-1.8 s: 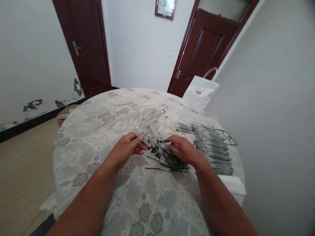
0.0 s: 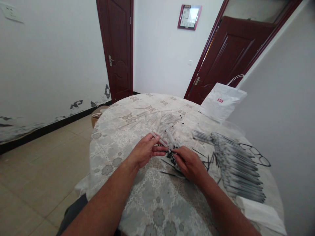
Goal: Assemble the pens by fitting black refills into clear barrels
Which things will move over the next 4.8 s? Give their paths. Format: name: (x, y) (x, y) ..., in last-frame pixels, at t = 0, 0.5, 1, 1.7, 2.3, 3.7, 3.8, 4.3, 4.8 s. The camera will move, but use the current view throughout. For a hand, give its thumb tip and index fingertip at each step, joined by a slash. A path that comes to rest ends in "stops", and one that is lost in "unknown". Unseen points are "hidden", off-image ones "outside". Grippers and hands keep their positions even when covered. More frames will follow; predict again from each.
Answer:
clear pen barrel: (161, 142) (164, 146) (174, 156) (157, 137) (152, 136) (161, 142) (161, 142) (163, 144) (163, 145)
left hand: (161, 137)/(160, 140) (165, 142)/(163, 143) (179, 158)/(180, 155) (152, 134)/(155, 136) (153, 134)/(153, 137) (166, 143)/(163, 143) (167, 144)/(163, 143) (167, 145)/(164, 144) (167, 145)/(164, 146)
right hand: (175, 157)/(171, 153) (175, 156)/(172, 153) (190, 152)/(178, 146) (180, 153)/(177, 152) (169, 157)/(169, 158) (176, 150)/(175, 149) (176, 150)/(174, 152) (177, 151)/(175, 153) (176, 153)/(176, 153)

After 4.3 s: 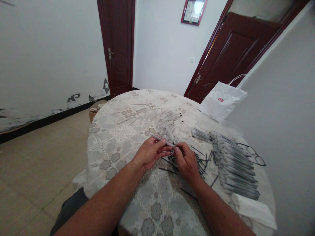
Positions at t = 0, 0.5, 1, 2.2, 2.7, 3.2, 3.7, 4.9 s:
clear pen barrel: (163, 141) (163, 142) (162, 141) (166, 141) (173, 140) (177, 142) (189, 136) (192, 139)
left hand: (167, 142)/(164, 141) (167, 142)/(164, 143) (167, 141)/(164, 142) (169, 143)/(167, 142) (167, 139)/(165, 138) (166, 139)/(164, 139) (172, 135)/(169, 135) (162, 144)/(160, 144)
right hand: (176, 148)/(175, 150) (176, 150)/(175, 150) (176, 151)/(176, 148) (178, 149)/(177, 152) (185, 143)/(182, 154) (186, 144)/(183, 152) (198, 142)/(193, 142) (201, 146)/(197, 145)

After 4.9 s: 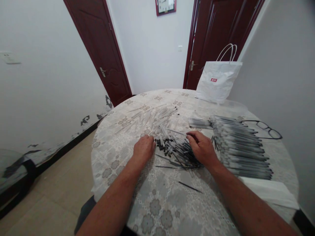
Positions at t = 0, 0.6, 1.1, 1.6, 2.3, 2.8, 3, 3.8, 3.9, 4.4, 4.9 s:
clear pen barrel: (177, 132) (168, 136) (166, 138) (165, 139) (187, 132) (196, 125) (197, 126) (192, 129) (192, 129) (192, 129) hidden
clear pen barrel: hidden hidden hidden hidden hidden hidden hidden (164, 133) (163, 132) (160, 134) (153, 135)
left hand: (155, 143)/(154, 144) (153, 132)/(152, 132) (157, 133)/(155, 134) (160, 135)/(159, 135) (161, 137)/(162, 138) (157, 134)/(156, 136) (156, 134)/(157, 136) (148, 131)/(148, 132) (148, 131)/(149, 132) (153, 136)/(155, 138) (156, 135)/(156, 138)
right hand: (189, 137)/(187, 136) (183, 142)/(182, 142) (180, 144)/(179, 143) (178, 144)/(175, 145) (184, 135)/(183, 134) (197, 129)/(197, 129) (198, 128)/(198, 129) (167, 135)/(168, 130) (166, 135)/(166, 130) (172, 136)/(170, 135) (178, 138)/(176, 136)

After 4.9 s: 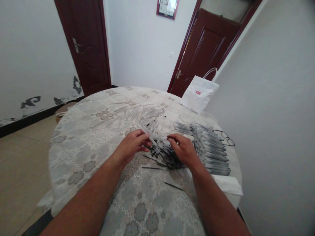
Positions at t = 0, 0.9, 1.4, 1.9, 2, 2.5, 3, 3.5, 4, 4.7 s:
clear pen barrel: (147, 134) (147, 136) (148, 136) (148, 136) (148, 136) (145, 134) (143, 132) (144, 131) (144, 134) (127, 127)
black pen refill: hidden (187, 152) (185, 148) (187, 138) (185, 137) (181, 133) (171, 137) (158, 141) (156, 141) hidden
left hand: (151, 135)/(149, 138) (149, 133)/(147, 136) (149, 133)/(148, 136) (149, 134)/(148, 137) (149, 134)/(148, 137) (148, 133)/(146, 134) (145, 128)/(142, 131) (146, 130)/(144, 131) (146, 131)/(144, 132) (126, 127)/(125, 127)
right hand: (171, 140)/(168, 138) (189, 148)/(190, 147) (186, 142)/(185, 143) (190, 132)/(190, 130) (186, 134)/(186, 131) (182, 135)/(182, 133) (171, 143)/(169, 141) (164, 148)/(163, 146) (163, 149)/(158, 143) (148, 135)/(145, 130)

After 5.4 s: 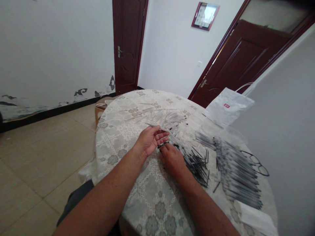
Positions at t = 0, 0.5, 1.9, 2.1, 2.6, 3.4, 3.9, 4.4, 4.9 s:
clear pen barrel: (157, 128) (163, 131) (164, 134) (165, 134) (166, 135) (166, 135) (167, 135) (167, 134) (169, 136)
left hand: (161, 128)/(158, 129) (167, 131)/(164, 131) (172, 135)/(168, 136) (172, 135)/(169, 136) (172, 137)/(169, 137) (173, 137)/(170, 138) (173, 137)/(170, 138) (173, 137)/(170, 139) (168, 132)/(165, 133)
right hand: (163, 153)/(161, 152) (179, 140)/(178, 139) (179, 141)/(176, 145) (184, 141)/(178, 143) (184, 142)/(177, 146) (180, 144)/(177, 147) (180, 144)/(177, 148) (180, 144)/(177, 149) (185, 142)/(180, 150)

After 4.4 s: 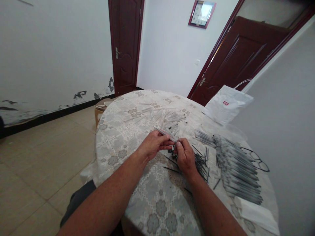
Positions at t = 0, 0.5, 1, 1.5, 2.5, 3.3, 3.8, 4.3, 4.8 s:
clear pen barrel: (166, 134) (168, 135) (169, 133) (189, 142) (182, 141) (180, 143) (181, 145) (209, 138) (205, 141)
left hand: (172, 136)/(169, 138) (167, 131)/(164, 133) (169, 133)/(167, 132) (165, 140)/(166, 137) (171, 134)/(169, 131) (173, 135)/(171, 135) (177, 138)/(176, 137) stops
right hand: (179, 143)/(176, 147) (184, 140)/(179, 149) (180, 142)/(177, 140) (198, 150)/(194, 149) (192, 155)/(188, 151) (190, 155)/(186, 151) (187, 155)/(184, 156) (212, 142)/(210, 142) (211, 144)/(209, 144)

